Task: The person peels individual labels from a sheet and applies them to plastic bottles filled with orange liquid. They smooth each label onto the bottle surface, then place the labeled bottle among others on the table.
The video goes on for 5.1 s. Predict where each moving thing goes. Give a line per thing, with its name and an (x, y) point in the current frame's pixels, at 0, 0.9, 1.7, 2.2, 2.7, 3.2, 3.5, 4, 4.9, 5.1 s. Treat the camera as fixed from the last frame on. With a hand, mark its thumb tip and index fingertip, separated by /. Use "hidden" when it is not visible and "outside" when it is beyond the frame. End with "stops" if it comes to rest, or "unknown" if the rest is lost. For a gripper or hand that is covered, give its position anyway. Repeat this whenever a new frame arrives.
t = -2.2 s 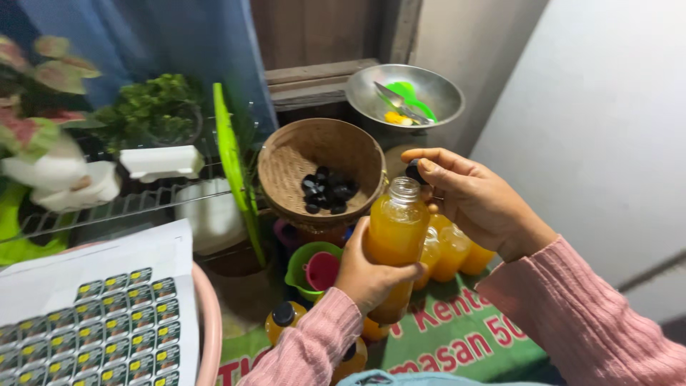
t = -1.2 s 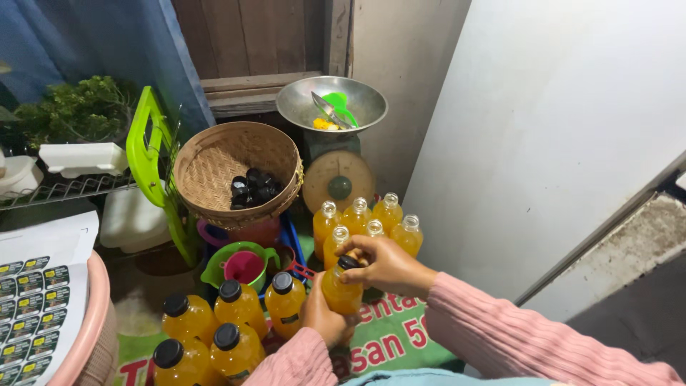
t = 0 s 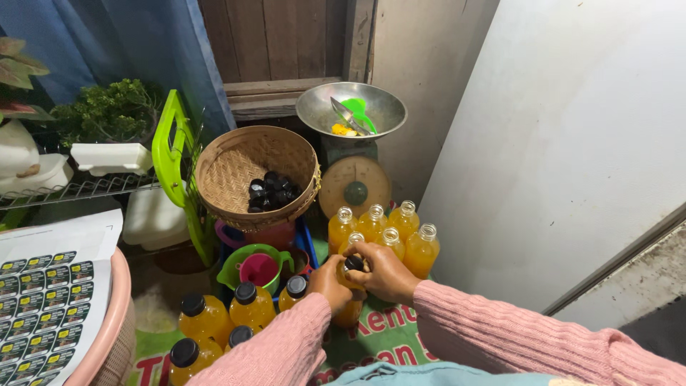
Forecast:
left hand: (363, 297)/(346, 261) (362, 295)/(347, 265) (361, 296)/(341, 264) (351, 292)/(341, 262) (350, 290)/(339, 258) (326, 268)/(309, 240) (310, 260)/(282, 229) (289, 258)/(255, 223) outside outside
right hand: (348, 274)/(347, 256) (352, 279)/(339, 266) (352, 279)/(344, 263) (349, 287)/(342, 261) (349, 283)/(342, 255) (351, 260)/(352, 229) (344, 258)/(347, 222) (314, 258)/(317, 217) outside/(13, 326) outside

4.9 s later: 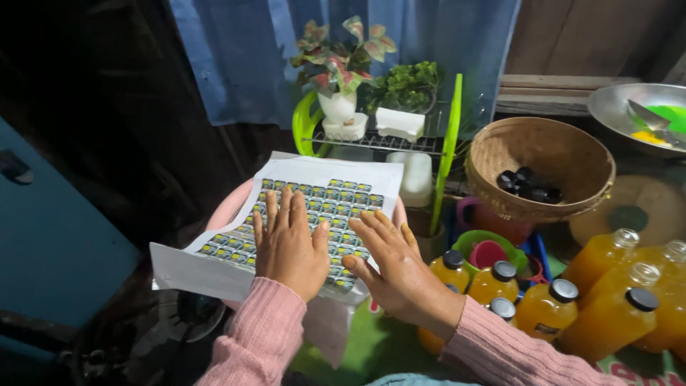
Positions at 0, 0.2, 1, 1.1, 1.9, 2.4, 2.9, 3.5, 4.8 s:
white sheet of labels: (300, 231) (300, 231) (297, 205) (296, 205) (305, 224) (301, 216) (307, 221) stops
left hand: (323, 223)/(294, 192) (295, 228)/(267, 197) (234, 225)/(220, 202) (220, 201)/(191, 182) (232, 248)/(217, 234) (234, 234)/(208, 203) (247, 228)/(224, 186) (254, 233)/(243, 177) (250, 241)/(240, 187)
right hand: (349, 264)/(354, 223) (316, 270)/(323, 228) (349, 223)/(330, 212) (357, 222)/(336, 211) (308, 287)/(307, 273) (256, 233)/(254, 226) (247, 224)/(237, 217) (258, 226)/(255, 215) (253, 230)/(257, 226)

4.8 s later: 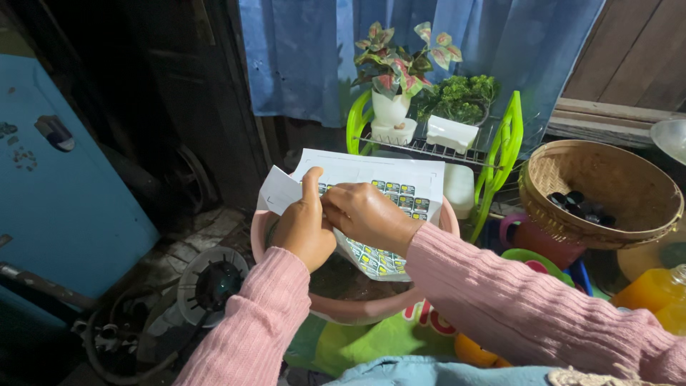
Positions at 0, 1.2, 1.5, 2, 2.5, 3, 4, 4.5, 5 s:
left hand: (318, 226)/(315, 170) (312, 225)/(314, 170) (315, 225)/(308, 174) (314, 228)/(308, 176) (305, 217)/(285, 194) (300, 220)/(288, 208) (302, 223)/(289, 203) (303, 218)/(299, 199) (310, 215)/(306, 200)
right hand: (328, 215)/(331, 211) (326, 225)/(332, 216) (331, 209)/(321, 207) (328, 211)/(321, 204) (332, 244)/(310, 218) (340, 238)/(314, 223) (329, 242)/(319, 228) (324, 221)/(316, 214) (324, 225)/(317, 216)

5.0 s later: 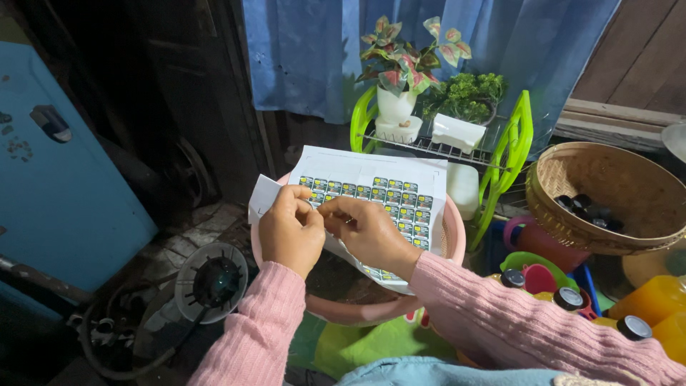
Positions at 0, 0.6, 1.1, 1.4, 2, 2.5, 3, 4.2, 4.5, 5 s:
white sheet of labels: (361, 210) (360, 216) (360, 221) (358, 220) (359, 225) (356, 222) (352, 232) stops
small black and yellow label: hidden hidden hidden hidden (278, 253) (319, 218) (373, 210) (458, 232) (510, 244) (668, 294)
left hand: (313, 213)/(309, 199) (302, 236)/(296, 236) (287, 244)/(283, 247) (281, 245)/(277, 250) (281, 258)/(272, 245) (266, 242)/(261, 246) (356, 205)/(355, 212) (449, 236)/(447, 240) (499, 251)/(497, 254) (602, 302)/(595, 297)
right hand: (327, 224)/(320, 215) (320, 249)/(309, 233) (311, 258)/(299, 243) (297, 253)/(289, 248) (296, 249)/(293, 254) (333, 218)/(332, 224) (389, 218)/(391, 211) (474, 242)/(468, 242) (530, 255)/(521, 256) outside/(675, 306)

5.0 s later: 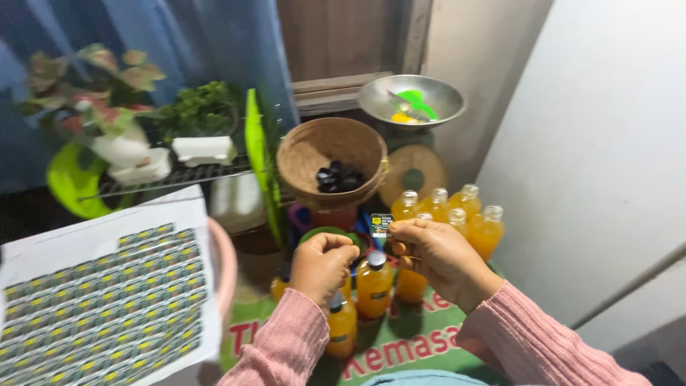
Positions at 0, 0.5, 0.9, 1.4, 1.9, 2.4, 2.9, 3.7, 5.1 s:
plastic bottle of orange liquid: (411, 283) (439, 268) (422, 275) (443, 263) (481, 233) (504, 205) (500, 216) (483, 249) (447, 276)
black bottle cap: (425, 239) (442, 236) hidden hidden hidden (518, 124) (515, 122) (486, 161) (441, 201)
small black and yellow label: (382, 224) (493, 206) (513, 205) (479, 189) (461, 171) (492, 125) (489, 130) (502, 147) (432, 242)
left hand: (355, 250)/(351, 248) (434, 247)/(422, 233) (414, 250)/(411, 243) (432, 240)/(420, 227) (461, 191)/(440, 182) (440, 174)/(453, 179) (454, 182)/(465, 186) (435, 203)/(460, 213) (409, 229)/(429, 243)
right hand: (396, 225)/(389, 231) (511, 208)/(501, 213) (530, 208)/(520, 214) (472, 234)/(478, 197) (453, 246)/(459, 177) (473, 200)/(475, 139) (481, 193)/(470, 147) (514, 167)/(496, 162) (444, 238)/(444, 246)

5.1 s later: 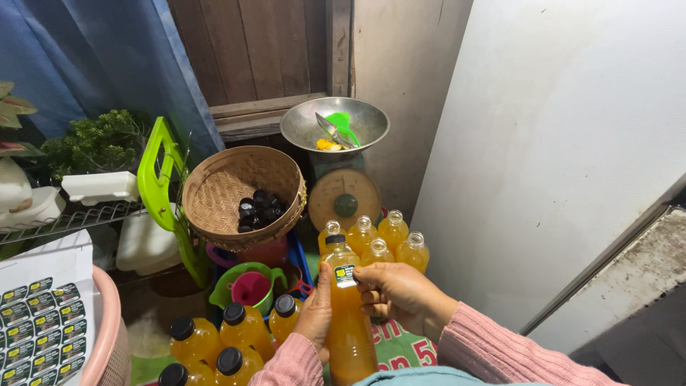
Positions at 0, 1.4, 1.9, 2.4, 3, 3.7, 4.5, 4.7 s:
plastic bottle of orange liquid: (348, 316) (355, 320) (356, 329) (353, 316) stops
small black and yellow label: (345, 276) (319, 223) (334, 273) (350, 276) stops
left hand: (321, 264)/(349, 274) (310, 273)/(345, 289) (317, 269)/(351, 289) (314, 266)/(353, 289) (313, 260)/(363, 288) (318, 259)/(364, 282) (329, 259)/(370, 281) (335, 260)/(370, 287)
right hand: (357, 270)/(358, 279) (331, 219)/(315, 228) (343, 265)/(323, 273) (365, 270)/(363, 281) stops

